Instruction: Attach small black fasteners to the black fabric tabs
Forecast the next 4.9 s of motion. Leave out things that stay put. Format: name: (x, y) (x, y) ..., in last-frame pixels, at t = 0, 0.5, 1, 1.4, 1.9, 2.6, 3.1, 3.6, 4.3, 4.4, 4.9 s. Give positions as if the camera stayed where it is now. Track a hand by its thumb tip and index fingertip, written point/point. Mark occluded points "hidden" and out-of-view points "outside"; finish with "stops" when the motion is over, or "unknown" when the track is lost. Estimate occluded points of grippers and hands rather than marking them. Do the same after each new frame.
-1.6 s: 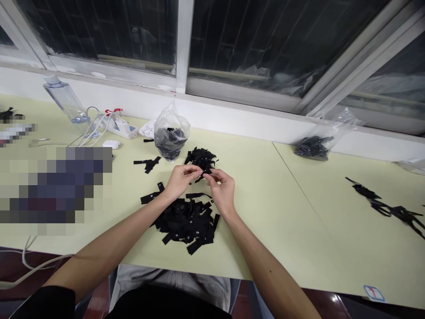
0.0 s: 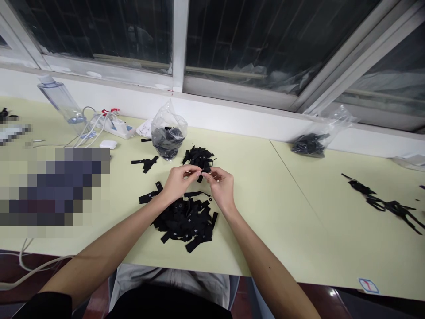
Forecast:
black fabric tab: (203, 174) (201, 178) (210, 167) hidden hidden hidden hidden hidden hidden hidden hidden
black fabric tab: (196, 193) (196, 193) (196, 193) (196, 193) (196, 192) (204, 181) (202, 176) (203, 173) (201, 181) (201, 181) (197, 177)
left hand: (201, 174)/(202, 172) (202, 176)/(204, 174) (198, 172)/(196, 172) (190, 165)/(190, 165) (191, 172)/(193, 173) (196, 179)/(197, 179) (195, 176)/(199, 174) (198, 179)/(202, 176) (199, 174)/(199, 176) (199, 174)/(199, 175) (197, 173)/(198, 170)
right hand: (204, 172)/(205, 173) (205, 173)/(205, 172) (214, 166)/(213, 169) (212, 150)/(211, 145) (201, 193)/(200, 193) (201, 187)/(200, 182) (202, 178)/(199, 178) (207, 173)/(207, 170) (202, 175)/(200, 172) (202, 175)/(200, 171) (203, 179)/(197, 174)

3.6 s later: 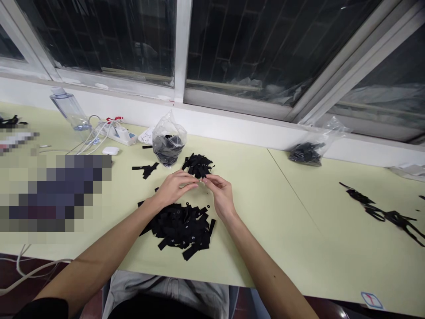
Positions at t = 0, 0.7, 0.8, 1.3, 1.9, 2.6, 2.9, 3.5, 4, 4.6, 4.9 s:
left hand: (197, 185)/(200, 183) (197, 181)/(197, 182) (197, 181)/(197, 182) (195, 180)/(196, 177) (195, 184)/(202, 180) (196, 185)/(203, 181) (196, 182)/(201, 180) (196, 183)/(200, 183) (196, 186)/(200, 187) (195, 186)/(195, 192) (194, 186)/(195, 191)
right hand: (205, 179)/(205, 177) (200, 182)/(198, 179) (200, 181)/(199, 178) (201, 185)/(196, 180) (201, 184)/(199, 182) (203, 186)/(198, 184) (203, 186)/(198, 184) (202, 185)/(197, 185) (199, 187)/(196, 189) stops

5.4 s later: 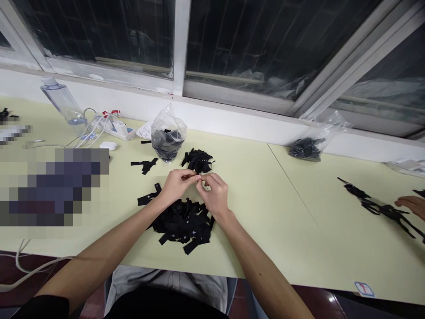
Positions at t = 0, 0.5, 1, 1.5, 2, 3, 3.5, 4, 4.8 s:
black fabric tab: (197, 177) (192, 184) (192, 183) (191, 186) (187, 186) (189, 184) (193, 183) stops
left hand: (201, 178)/(198, 182) (192, 178)/(198, 180) (189, 183)/(201, 183) (191, 182)/(199, 184) (190, 179)/(194, 180) (192, 176)/(199, 175) (195, 181)/(202, 172) (195, 183)/(204, 172) (195, 185)/(203, 170)

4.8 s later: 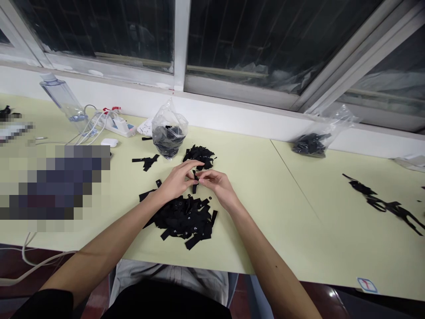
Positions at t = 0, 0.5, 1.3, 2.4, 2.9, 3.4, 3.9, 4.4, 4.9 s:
left hand: (196, 181)/(205, 166) (199, 182)/(207, 170) (201, 185)/(207, 174) (202, 181)/(202, 175) (200, 177)/(197, 167) (200, 178)/(204, 170) stops
right hand: (201, 180)/(201, 179) (199, 181)/(200, 180) (202, 178)/(203, 176) (206, 172)/(207, 171) (206, 174)/(207, 173) (203, 176)/(204, 175) stops

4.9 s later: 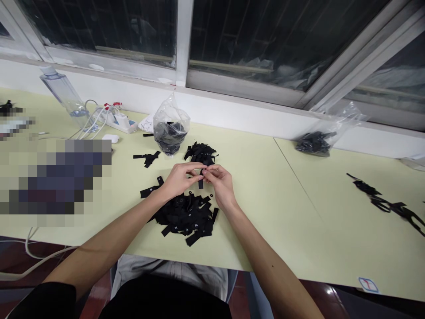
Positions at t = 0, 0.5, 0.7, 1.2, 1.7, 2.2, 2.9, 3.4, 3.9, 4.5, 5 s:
black fabric tab: (201, 178) (201, 178) (201, 178) (201, 177) (202, 178) (214, 169) (209, 171) (206, 172) (203, 175) stops
small black ring fastener: hidden hidden hidden hidden hidden (198, 180) (200, 180) (199, 175) (199, 168) (200, 168) hidden
left hand: (202, 177)/(207, 168) (202, 177)/(208, 169) (202, 177)/(208, 169) (202, 176)/(207, 168) (204, 177)/(208, 168) (199, 167)/(203, 161) (200, 182)/(199, 182) (198, 181)/(197, 181) (198, 168)/(198, 172) (200, 168)/(201, 169) (203, 170)/(203, 170)
right hand: (204, 171)/(208, 170) (205, 172)/(208, 170) (205, 171)/(208, 170) (204, 170)/(203, 172) (205, 171)/(205, 171) (216, 166)/(217, 164) (212, 169)/(214, 167) (209, 169)/(212, 170) (205, 172)/(206, 173) stops

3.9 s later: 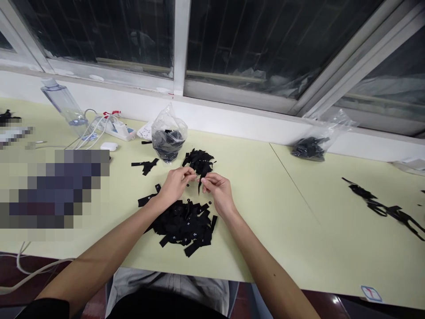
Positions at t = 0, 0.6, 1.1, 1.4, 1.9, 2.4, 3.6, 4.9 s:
left hand: (196, 176)/(196, 179) (198, 175)/(199, 176) (200, 177)/(201, 177) (200, 178)/(203, 177) (199, 179)/(203, 179) (203, 182)/(204, 178) (185, 165)/(187, 164) (191, 178)/(200, 174)
right hand: (202, 179)/(204, 180) (200, 181)/(202, 182) (201, 180)/(202, 181) (203, 179)/(203, 180) (204, 180)/(205, 180) (204, 179)/(204, 181) (204, 169)/(202, 172) (204, 175)/(202, 177)

